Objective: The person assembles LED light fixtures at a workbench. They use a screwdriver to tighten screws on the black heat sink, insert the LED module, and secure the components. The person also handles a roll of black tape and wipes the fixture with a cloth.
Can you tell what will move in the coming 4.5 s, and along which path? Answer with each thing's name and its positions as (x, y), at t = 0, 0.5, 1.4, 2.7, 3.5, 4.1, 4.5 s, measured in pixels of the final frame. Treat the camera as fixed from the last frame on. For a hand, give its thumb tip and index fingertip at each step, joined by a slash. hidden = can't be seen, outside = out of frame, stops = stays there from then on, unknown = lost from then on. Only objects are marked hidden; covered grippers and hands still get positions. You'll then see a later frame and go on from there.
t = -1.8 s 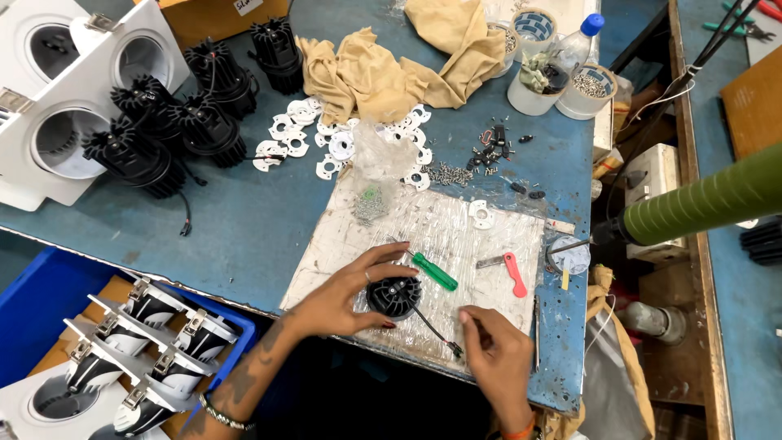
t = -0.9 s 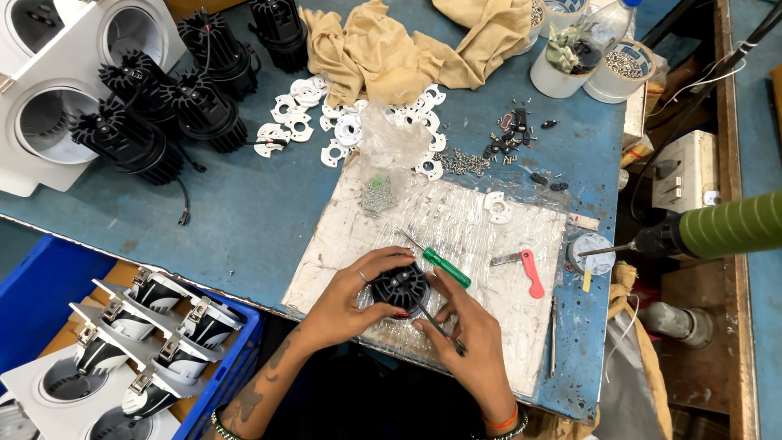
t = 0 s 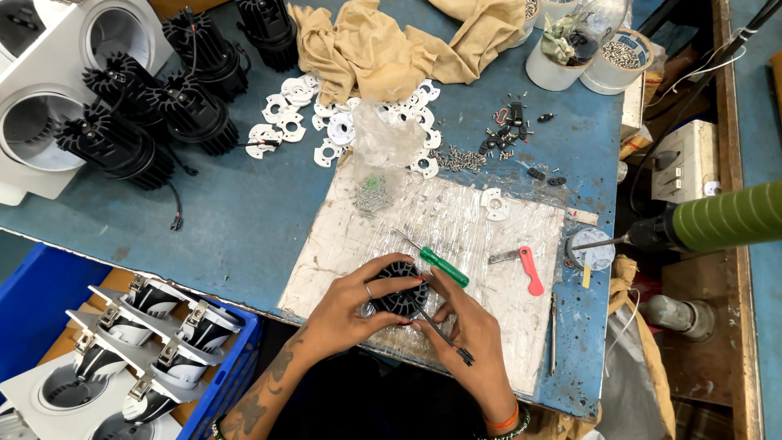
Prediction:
left hand: (404, 325)/(417, 280) (407, 330)/(418, 283) (382, 316)/(406, 287) (380, 313)/(405, 288) stops
right hand: (415, 327)/(437, 264) (415, 328)/(436, 267) (393, 326)/(426, 266) (398, 325)/(431, 267) (402, 324)/(434, 264) stops

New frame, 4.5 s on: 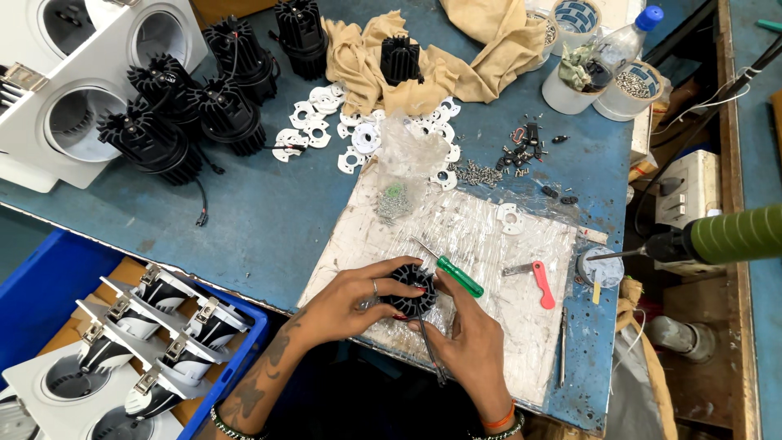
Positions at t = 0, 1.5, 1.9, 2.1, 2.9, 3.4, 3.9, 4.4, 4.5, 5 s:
green-handled screwdriver: (453, 271) (455, 272) (453, 267) (456, 266) (508, 261) (465, 325) (454, 336) (455, 340) stops
left hand: (392, 313)/(420, 292) (382, 231)/(378, 229) (379, 237)/(381, 233) (375, 239)/(374, 234) (357, 270)/(349, 247) (388, 296)/(374, 267) (394, 307)/(381, 272) (394, 309)/(380, 276) (395, 309)/(381, 277) (397, 314)/(389, 281)
right hand: (414, 327)/(444, 270) (456, 280)/(465, 267) (455, 278)/(466, 262) (453, 271)/(467, 256) (494, 259)/(501, 242) (478, 339)/(442, 306) (473, 349)/(443, 317) (473, 356)/(444, 320) (476, 358)/(445, 322) (473, 364)/(443, 324)

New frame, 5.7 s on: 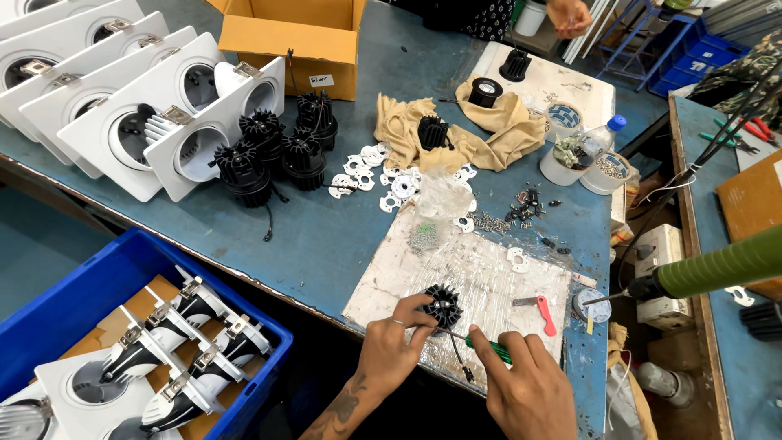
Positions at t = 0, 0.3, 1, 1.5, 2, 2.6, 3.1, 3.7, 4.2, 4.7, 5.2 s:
green-handled screwdriver: (481, 346) (483, 348) (481, 352) (476, 353) (475, 355) (470, 361) (461, 353) (460, 345) (455, 336) hidden hidden
left hand: (429, 325)/(425, 296) (428, 329)/(428, 304) (429, 331)/(419, 306) (428, 332)/(425, 307) (431, 334)/(430, 309) (441, 343)/(429, 320) (433, 337)/(420, 306) stops
right hand: (498, 368)/(472, 327) (490, 362)/(476, 328) (488, 370)/(484, 337) (484, 371)/(477, 337) (484, 371)/(475, 338) (493, 386)/(474, 344) (481, 380)/(468, 337) (475, 367)/(466, 336) (471, 354)/(465, 339) (474, 350)/(468, 341) (478, 354)/(471, 343)

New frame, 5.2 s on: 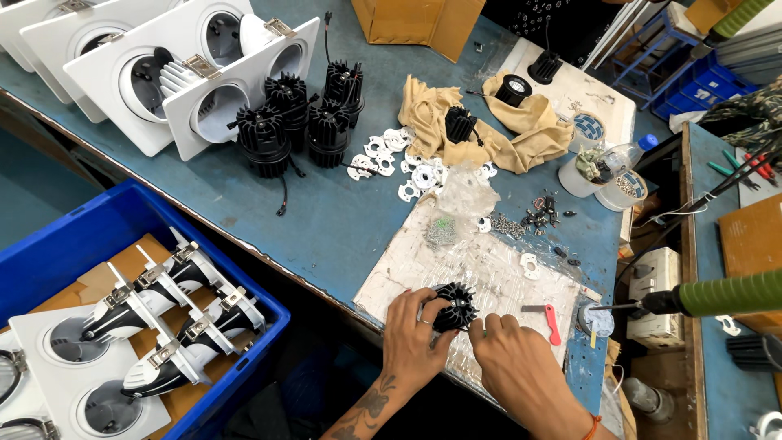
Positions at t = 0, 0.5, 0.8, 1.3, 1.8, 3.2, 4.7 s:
black finned heat sink with cable: (452, 307) (451, 307) (452, 307) (452, 305) (453, 303) (455, 304) (429, 307)
left hand: (452, 332)/(444, 301) (455, 330)/(443, 300) (455, 337)/(449, 297) (443, 336)/(460, 299) (446, 334)/(463, 299) (451, 332)/(465, 295) (442, 324)/(421, 255)
right hand: (498, 353)/(492, 341) (496, 357)/(486, 335) (490, 347)/(487, 339) (489, 336)/(493, 330) (482, 332)/(486, 330) (478, 326)/(480, 326) (489, 331)/(488, 328)

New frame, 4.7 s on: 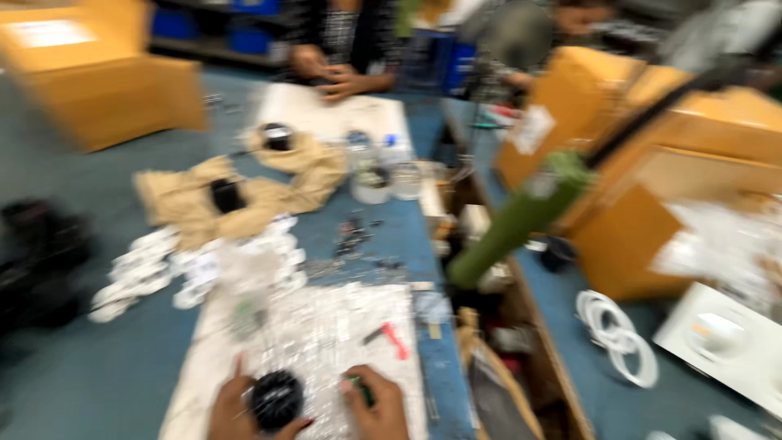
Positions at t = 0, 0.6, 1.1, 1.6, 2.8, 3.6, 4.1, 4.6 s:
green-handled screwdriver: (363, 390) (375, 382) (379, 390) (354, 390) (376, 403) outside outside outside
left hand: (303, 404)/(246, 347) (171, 370)/(169, 358) (260, 341)/(261, 335) (246, 338)/(242, 333) (252, 400)/(249, 394) outside outside outside
right hand: (346, 386)/(348, 382) (360, 377)/(363, 369) (360, 386)/(361, 381) (344, 385)/(350, 384) (379, 400)/(376, 380) outside outside outside

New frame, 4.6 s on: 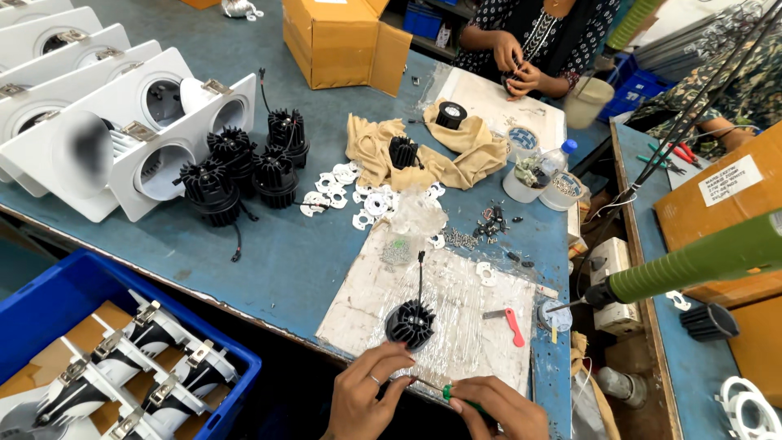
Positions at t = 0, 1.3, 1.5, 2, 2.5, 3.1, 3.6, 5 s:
green-handled screwdriver: (451, 394) (435, 362) (434, 360) (430, 356) (427, 348) (422, 340) hidden hidden
left hand: (409, 376)/(407, 360) (414, 349)/(396, 304) (414, 349)/(397, 305) (413, 349)/(395, 304) (411, 353)/(417, 307) (418, 348)/(412, 303) (412, 350)/(413, 304) (410, 344)/(412, 311)
right hand: (456, 400)/(455, 392) (435, 372)/(434, 360) unknown

